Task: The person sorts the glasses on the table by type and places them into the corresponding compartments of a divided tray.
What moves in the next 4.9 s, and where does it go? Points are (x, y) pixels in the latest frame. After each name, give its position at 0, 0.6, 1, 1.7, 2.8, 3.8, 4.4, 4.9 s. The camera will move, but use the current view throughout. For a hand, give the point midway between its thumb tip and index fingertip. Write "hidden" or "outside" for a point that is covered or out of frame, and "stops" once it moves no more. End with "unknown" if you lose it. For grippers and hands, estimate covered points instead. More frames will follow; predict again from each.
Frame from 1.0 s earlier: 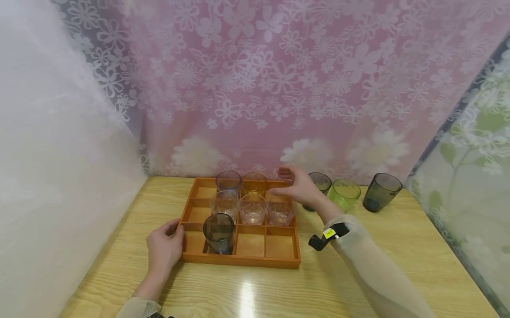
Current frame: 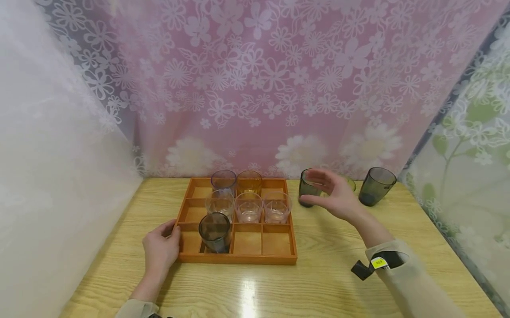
right hand: (310, 185) (327, 192) (327, 193) (321, 189) (312, 184) (310, 189) (310, 186) (311, 185)

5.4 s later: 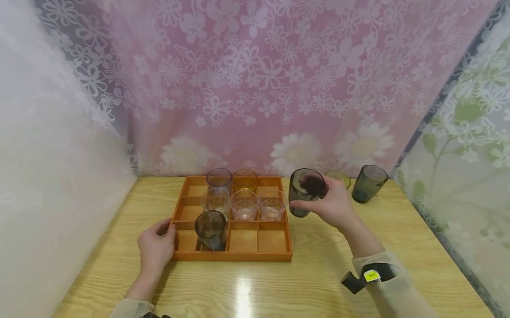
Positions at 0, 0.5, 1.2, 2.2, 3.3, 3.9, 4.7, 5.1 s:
dark gray glass: (305, 192) (284, 201) (251, 217) (244, 229) stops
right hand: (301, 193) (279, 205) (246, 219) (239, 231) (244, 230) (252, 230) (292, 221) (325, 212)

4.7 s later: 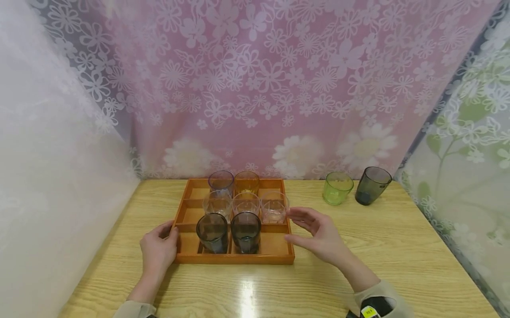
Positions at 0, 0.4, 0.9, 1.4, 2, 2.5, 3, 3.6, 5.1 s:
green glass: (337, 188) (337, 188) (337, 188) (337, 188) (337, 188) (335, 187) (316, 178) (290, 173) (271, 181)
right hand: (293, 223) (327, 215) (349, 202) (349, 194) (342, 185) (338, 183) (318, 177) (293, 171) (274, 177)

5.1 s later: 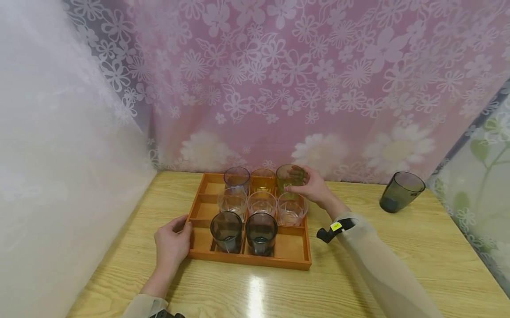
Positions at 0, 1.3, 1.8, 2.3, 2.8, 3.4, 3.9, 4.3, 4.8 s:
right hand: (292, 177) (300, 179) (302, 181) (317, 185) (338, 194) (370, 206) (412, 203) (424, 196) (414, 183)

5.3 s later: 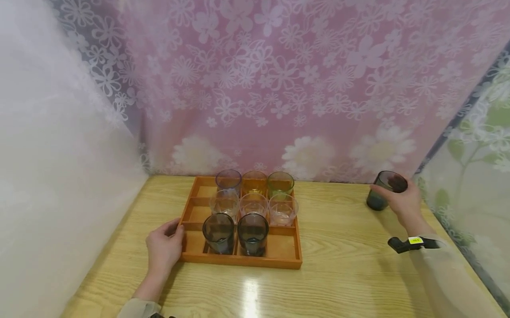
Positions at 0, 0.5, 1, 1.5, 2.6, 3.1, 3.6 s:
dark gray glass: (386, 190) (380, 189) (364, 194) (340, 201) (293, 226) (287, 235) (285, 236)
right hand: (386, 180) (380, 180) (364, 184) (336, 193) (288, 222) (281, 231) (280, 233)

